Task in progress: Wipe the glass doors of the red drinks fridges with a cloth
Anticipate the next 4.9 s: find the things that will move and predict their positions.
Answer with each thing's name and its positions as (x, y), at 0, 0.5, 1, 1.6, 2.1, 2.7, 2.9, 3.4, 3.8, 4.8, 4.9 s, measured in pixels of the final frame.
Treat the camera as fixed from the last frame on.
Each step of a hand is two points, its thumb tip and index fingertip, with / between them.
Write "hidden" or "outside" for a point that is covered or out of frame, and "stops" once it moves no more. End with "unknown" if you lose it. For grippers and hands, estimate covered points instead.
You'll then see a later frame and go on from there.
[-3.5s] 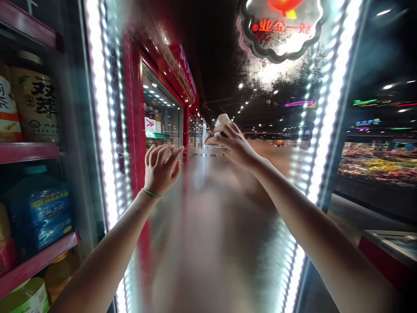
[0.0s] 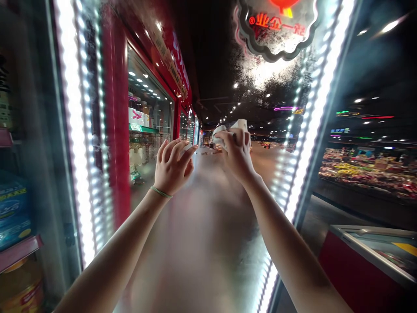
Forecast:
white wiping cloth: (231, 131) (253, 138) (256, 137) (265, 147) (292, 151) (294, 147) (286, 159) (291, 157) (308, 166) (301, 170) (284, 171)
left hand: (188, 160)/(197, 147) (204, 161)/(210, 148) (217, 166)/(225, 154) (226, 172)/(235, 159) (226, 175)/(235, 160) (240, 179)/(249, 164) (241, 180)/(250, 165) (240, 180)/(249, 163) (240, 180)/(248, 164) stops
right hand: (227, 144)/(219, 138) (240, 146)/(235, 137) (248, 148)/(243, 141) (261, 155)/(254, 146) (279, 160)/(276, 147) (282, 163)/(277, 147) (279, 165)/(276, 150) (282, 170)/(274, 157) (284, 171)/(278, 163) (282, 173)/(282, 162) (278, 173)/(277, 162)

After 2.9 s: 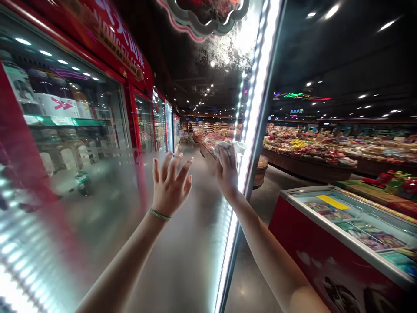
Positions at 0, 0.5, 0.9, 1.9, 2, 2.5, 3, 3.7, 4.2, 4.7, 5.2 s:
white wiping cloth: (229, 150) (233, 147) (246, 155) (240, 159) (227, 161) (230, 154) (216, 154) (211, 147) (216, 148) (199, 146) (204, 139)
left hand: (187, 176)/(193, 160) (186, 176)/(192, 159) (187, 176)/(192, 159) (185, 177)/(190, 161) (184, 177)/(189, 161) (177, 177)/(181, 160) (173, 177)/(176, 161) (165, 175)/(169, 158) (163, 176)/(166, 160) (160, 176)/(163, 160) (158, 176)/(161, 160)
right hand: (223, 156)/(220, 141) (225, 161)/(219, 149) (227, 162)/(223, 154) (227, 163)/(225, 153) (223, 164)/(221, 154) (217, 162)/(215, 153) (209, 162)/(206, 154) (204, 159)/(198, 151) (202, 156)/(196, 151) (194, 156)/(188, 156) (193, 153)/(187, 151)

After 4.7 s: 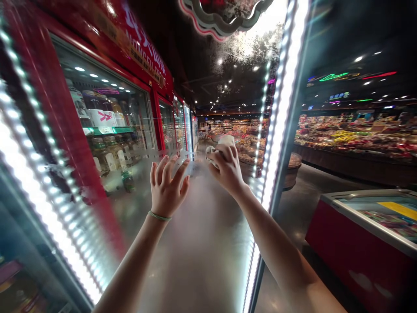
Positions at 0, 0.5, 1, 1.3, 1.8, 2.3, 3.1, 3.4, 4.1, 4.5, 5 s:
white wiping cloth: (222, 145) (227, 137) (226, 141) (223, 142) (210, 143) (218, 137) (202, 143) (197, 142) (194, 141) (193, 138) (195, 137)
left hand: (184, 176)/(188, 160) (183, 176)/(185, 160) (178, 177)/(179, 162) (171, 179)/(173, 163) (163, 181)/(163, 165) (163, 181)/(163, 165) (160, 183)/(160, 168) (159, 183)/(160, 168) (145, 181)/(140, 165) stops
right hand: (216, 156)/(211, 156) (216, 152)/(210, 151) (211, 154)/(206, 152) (209, 153)/(202, 151) (204, 153)/(198, 153) (206, 151)/(199, 150) (197, 154)/(190, 156) (194, 153)/(188, 156) (188, 153)/(177, 148) (189, 150)/(179, 148) (191, 148)/(182, 147)

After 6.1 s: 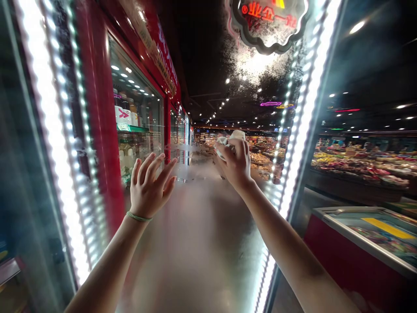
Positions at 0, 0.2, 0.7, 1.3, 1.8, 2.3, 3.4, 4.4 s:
white wiping cloth: (231, 141) (230, 142) (231, 141) (236, 140) (217, 140) (233, 140) (201, 138) (179, 148)
left hand: (172, 177)/(176, 160) (172, 177)/(176, 160) (172, 177)/(176, 160) (172, 178)/(175, 161) (172, 177)/(176, 161) (172, 177)/(176, 161) (167, 179)/(168, 163) (152, 183)/(151, 165)
right hand: (220, 152)/(214, 148) (220, 151)/(214, 147) (219, 150)/(213, 145) (219, 152)/(215, 145) (214, 153)/(209, 146) (217, 153)/(212, 146) (197, 154)/(192, 149) (179, 158)/(173, 153)

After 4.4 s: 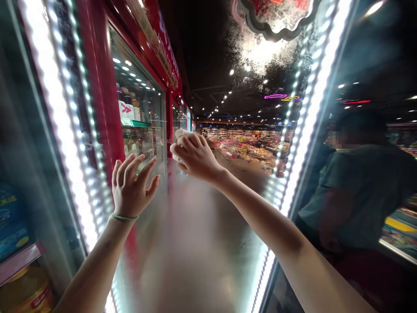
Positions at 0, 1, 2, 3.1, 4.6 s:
white wiping cloth: (182, 142) (175, 140) (158, 128) (111, 112) (98, 153)
left hand: (157, 176)/(155, 159) (138, 183)/(136, 168) (126, 189)/(123, 175) (122, 190)/(120, 179) (117, 206)/(121, 194)
right hand: (183, 152)/(177, 147) (172, 151)/(160, 147) (150, 147)/(139, 142) (116, 136)/(97, 133) (107, 167)/(95, 170)

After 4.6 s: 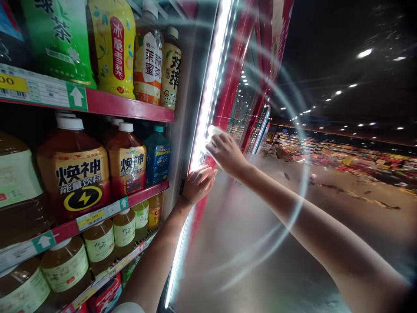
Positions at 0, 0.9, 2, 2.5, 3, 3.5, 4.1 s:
white wiping cloth: (214, 136) (227, 142) (261, 148) (269, 151) (287, 151) (275, 161) (294, 161)
left hand: (210, 180)/(219, 171) (209, 181)/(217, 174) (226, 179)/(234, 169) (235, 182)/(244, 171) (237, 185)/(246, 173) (245, 188)/(252, 175) (255, 193)/(263, 179)
right hand: (216, 147)/(207, 147) (226, 155)/(216, 151) (253, 159)/(242, 154) (266, 161)/(255, 156) (273, 163)/(263, 156) (271, 168)/(263, 161) (289, 171)/(278, 163)

